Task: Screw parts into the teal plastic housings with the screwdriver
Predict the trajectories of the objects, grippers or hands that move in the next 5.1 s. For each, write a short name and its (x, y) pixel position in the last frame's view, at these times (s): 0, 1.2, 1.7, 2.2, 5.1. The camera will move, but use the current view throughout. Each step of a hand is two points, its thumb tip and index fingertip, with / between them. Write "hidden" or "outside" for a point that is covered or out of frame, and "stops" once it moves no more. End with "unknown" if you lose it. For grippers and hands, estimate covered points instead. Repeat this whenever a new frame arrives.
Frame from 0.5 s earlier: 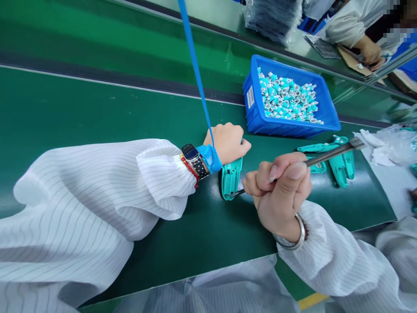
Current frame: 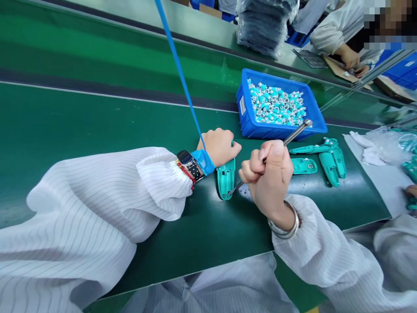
metal screwdriver: (277, 150) (261, 104) (285, 154) (282, 192) (290, 186)
teal plastic housing: (226, 174) hidden hidden (261, 215) outside
small teal and white cap: hidden hidden (271, 159) (265, 205) hidden
left hand: (234, 143)/(228, 146) (233, 125)/(233, 134) (269, 188)/(259, 156) (271, 243)/(274, 194) (117, 126)/(104, 104)
right hand: (274, 141)/(263, 161) (254, 105)/(256, 105) (270, 159)/(258, 154) (266, 210)/(273, 212) (297, 175)/(287, 166)

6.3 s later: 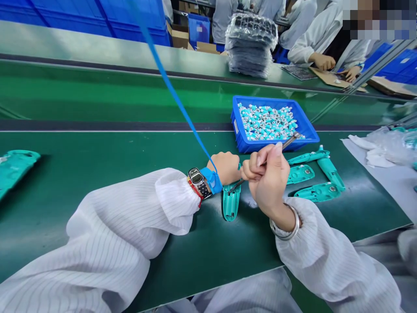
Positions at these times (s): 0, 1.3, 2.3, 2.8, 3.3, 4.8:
metal screwdriver: (268, 157) (266, 159) (278, 162) (280, 171) (276, 184) (270, 194)
left hand: (244, 173)/(234, 171) (244, 171)/(236, 172) (245, 167)/(235, 169) (243, 168)/(235, 169) (241, 164)/(232, 167) (246, 167)/(234, 166)
right hand: (280, 144)/(262, 168) (275, 142)/(260, 169) (292, 145)/(274, 170) (274, 165)/(263, 186) (276, 177)/(265, 204) (258, 197)/(251, 214)

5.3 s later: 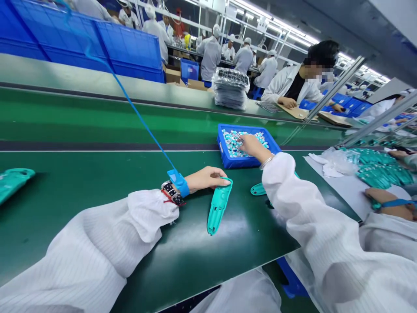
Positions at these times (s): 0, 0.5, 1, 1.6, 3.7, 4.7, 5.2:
metal screwdriver: (252, 176) (258, 161) (259, 191) (277, 224) (285, 204) (259, 180) (255, 179)
teal plastic housing: (219, 205) (218, 204) (231, 213) (238, 230) outside hidden hidden
teal plastic housing: hidden hidden hidden hidden (285, 183) (225, 209) (228, 215)
small teal and white cap: hidden (248, 170) (243, 209) (245, 222) hidden hidden hidden
left hand: (233, 184)/(227, 183) (247, 206)/(232, 208) (252, 238)/(230, 228) (264, 260)/(243, 250) (66, 173)/(46, 174) (233, 184)/(228, 188) (237, 188)/(231, 191)
right hand: (235, 139)/(240, 142) (245, 166)/(246, 167) (243, 203)/(247, 209) (246, 221)/(245, 225) (278, 199)/(272, 202) (271, 167)/(259, 190) (254, 178)/(250, 200)

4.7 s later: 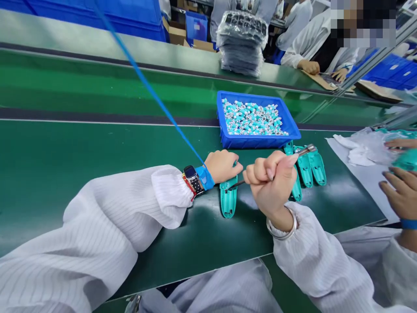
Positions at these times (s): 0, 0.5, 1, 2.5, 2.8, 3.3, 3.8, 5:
metal screwdriver: (274, 167) (269, 166) (279, 165) (264, 219) (262, 217) (255, 190) (247, 180) (242, 190)
teal plastic housing: (229, 191) (232, 197) (235, 197) (232, 195) (232, 195) (232, 196) stops
tiny metal part: hidden hidden (233, 219) (247, 225) (247, 225) (239, 200) hidden hidden
right hand: (295, 152)/(271, 179) (270, 166)/(260, 190) (285, 152)/(275, 183) (251, 225)/(250, 226) (251, 222)/(252, 228) (242, 202)/(238, 197) (234, 190)/(236, 194) (233, 196)/(231, 198)

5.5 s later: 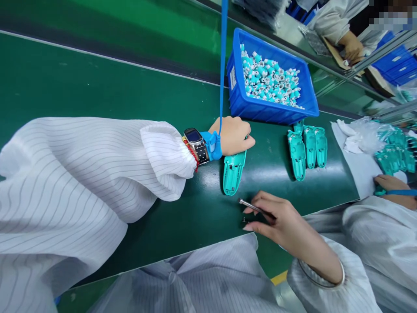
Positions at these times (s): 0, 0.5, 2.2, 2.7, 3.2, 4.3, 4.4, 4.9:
metal screwdriver: (258, 210) (262, 195) (330, 189) (315, 192) (301, 196) (311, 152) (309, 147) (298, 135)
tiny metal part: (245, 220) (241, 200) hidden hidden hidden hidden hidden hidden
right hand: (246, 223)/(245, 217) (243, 203)/(246, 208) (365, 181)/(320, 205) unknown

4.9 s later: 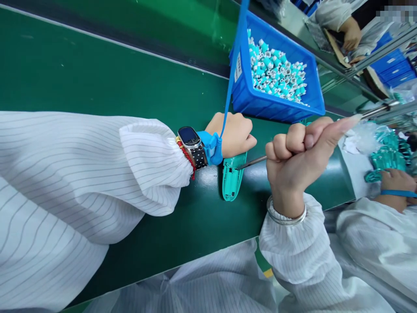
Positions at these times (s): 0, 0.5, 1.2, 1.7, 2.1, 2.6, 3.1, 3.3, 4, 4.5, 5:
metal screwdriver: (313, 139) (330, 146) (262, 148) (298, 137) (329, 128) (310, 118) (286, 105) (286, 117) (312, 149) (315, 152) (376, 186)
teal plastic housing: (233, 172) (234, 170) (36, 118) hidden outside (156, 117) (233, 151) (235, 151) (237, 158) (254, 161) (307, 143)
teal plastic housing: hidden hidden (266, 166) (329, 147) (329, 147) (329, 147) (329, 147) (329, 147) (304, 163) (299, 159) (312, 187)
small teal and white cap: hidden hidden hidden hidden hidden hidden (270, 105) (273, 113) (302, 150) (301, 150) (338, 171)
left hand: (251, 134)/(240, 137) (248, 134)/(237, 137) (254, 127)/(247, 137) (13, 42)/(26, 56) unknown
right hand: (356, 116)/(312, 144) (380, 126)/(337, 150) (263, 156)/(258, 143) unknown

